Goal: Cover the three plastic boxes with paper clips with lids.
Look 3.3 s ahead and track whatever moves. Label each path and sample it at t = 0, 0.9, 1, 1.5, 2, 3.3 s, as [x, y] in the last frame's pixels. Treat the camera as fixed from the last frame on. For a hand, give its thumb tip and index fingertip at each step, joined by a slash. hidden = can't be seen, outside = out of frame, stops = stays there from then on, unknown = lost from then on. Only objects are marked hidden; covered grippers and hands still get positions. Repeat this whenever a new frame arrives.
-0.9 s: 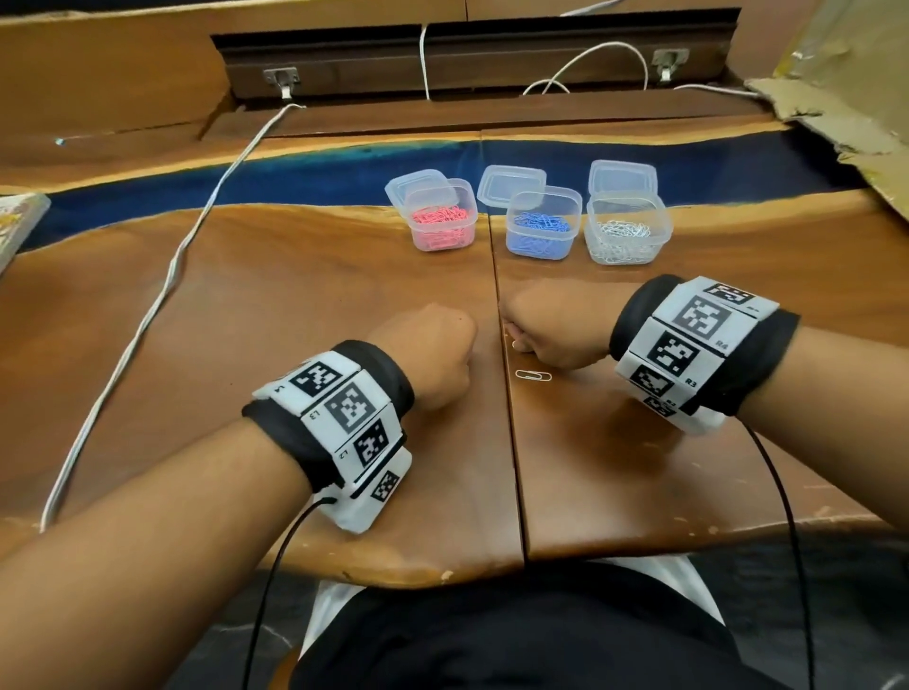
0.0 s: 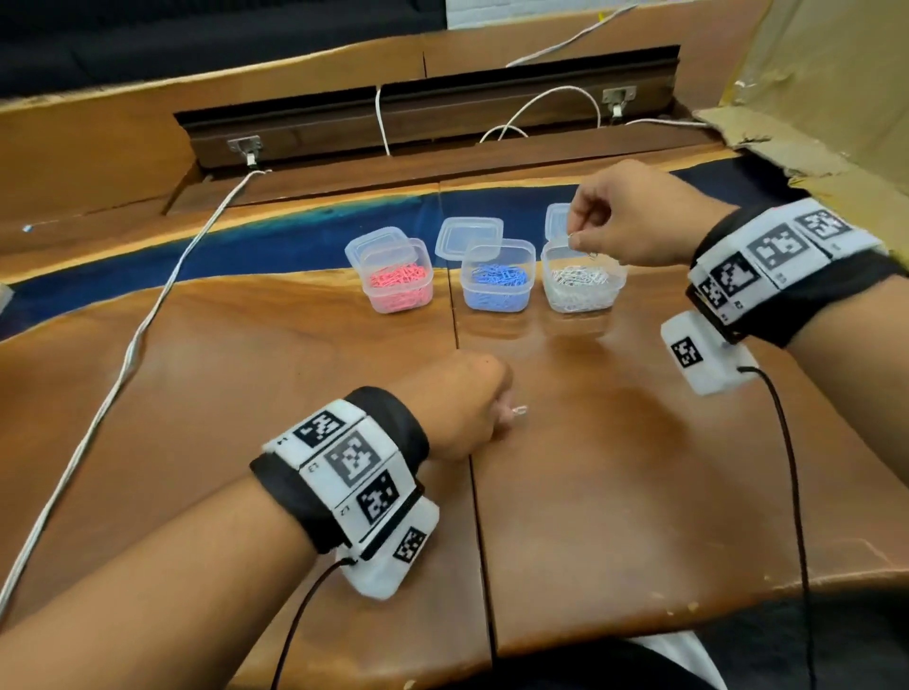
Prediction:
clear plastic box of white paper clips: [582, 279] [587, 272] [583, 273] [596, 323] [591, 368] [587, 383]
clear plastic lid: [560, 222] [560, 222] [573, 219] [615, 226] [621, 280] [577, 355]
left hand: [513, 414]/[496, 422] [590, 299]/[566, 243] [587, 309]/[558, 248] [612, 351]/[572, 293] [589, 415]/[572, 331] [590, 369]/[568, 309]
right hand: [569, 242]/[570, 241] [588, 239]/[595, 199] [572, 246]/[579, 189] [607, 258]/[615, 232] [616, 300]/[620, 253] [554, 435]/[567, 302]

